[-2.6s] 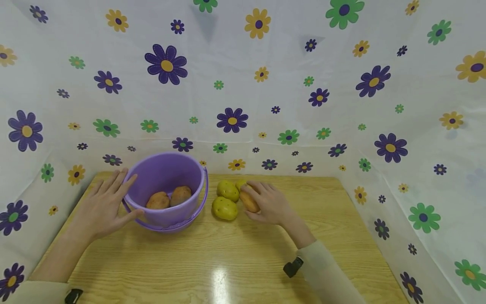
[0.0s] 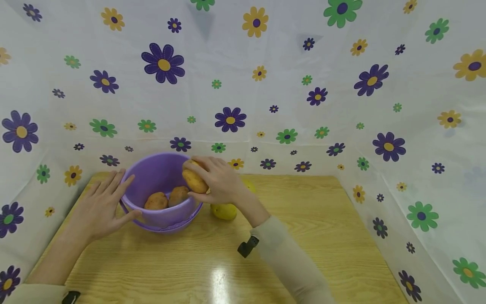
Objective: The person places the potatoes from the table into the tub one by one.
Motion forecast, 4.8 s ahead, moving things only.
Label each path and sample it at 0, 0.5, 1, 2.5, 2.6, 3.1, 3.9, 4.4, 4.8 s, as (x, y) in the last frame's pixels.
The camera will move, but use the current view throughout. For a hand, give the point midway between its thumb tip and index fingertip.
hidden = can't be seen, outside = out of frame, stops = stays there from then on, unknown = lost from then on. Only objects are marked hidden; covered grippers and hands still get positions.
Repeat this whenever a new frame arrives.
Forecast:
orange-brown potato: (195, 179) (184, 178) (176, 177) (166, 200) hidden hidden hidden hidden hidden
right hand: (190, 180) (179, 180) (173, 180) (168, 183) (168, 183) (173, 182) (189, 183) (200, 186) (207, 190)

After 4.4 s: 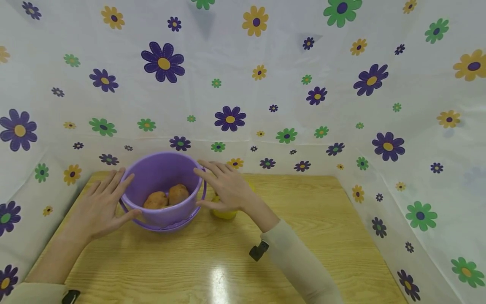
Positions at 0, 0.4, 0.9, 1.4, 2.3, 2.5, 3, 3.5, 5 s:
right hand: (199, 185) (206, 189) (214, 197) (217, 204) (217, 209) (218, 208) (217, 209) (217, 209) (222, 210)

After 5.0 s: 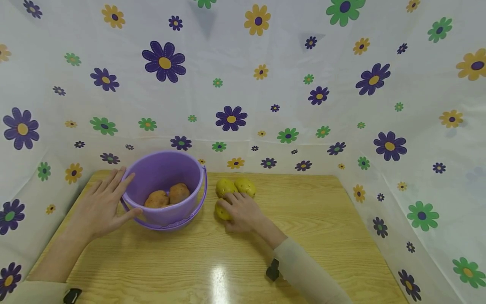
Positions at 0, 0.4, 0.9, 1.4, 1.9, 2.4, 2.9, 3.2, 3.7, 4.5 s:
yellow-green potato: (223, 209) (224, 205) (226, 197) (227, 191) (222, 182) (214, 178) (204, 176) (195, 176) (183, 176) (172, 179)
right hand: (224, 210) (225, 206) (227, 197) (227, 189) (221, 181) (213, 177) (203, 176) (195, 177) (183, 177) (172, 181)

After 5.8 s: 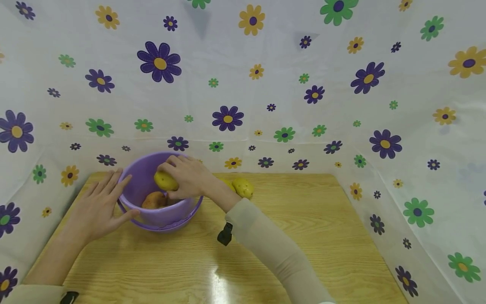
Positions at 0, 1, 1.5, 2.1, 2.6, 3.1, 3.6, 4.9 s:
yellow-green potato: (167, 179) (167, 191) stops
right hand: (167, 180) (175, 180) (182, 182) (198, 184) (209, 185) (215, 186) (216, 187) (219, 188)

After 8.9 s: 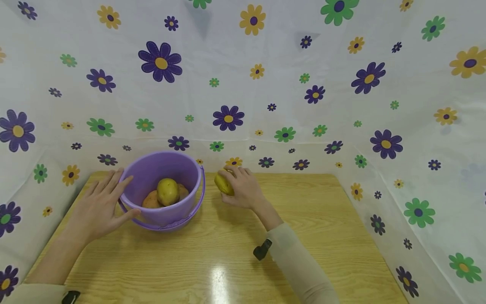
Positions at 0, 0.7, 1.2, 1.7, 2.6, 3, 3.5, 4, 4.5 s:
yellow-green potato: (224, 183) (221, 178) (217, 174) (208, 169) (192, 169) (184, 169) (178, 170) stops
right hand: (223, 181) (220, 176) (215, 172) (205, 168) (189, 170) (182, 171) (176, 172) stops

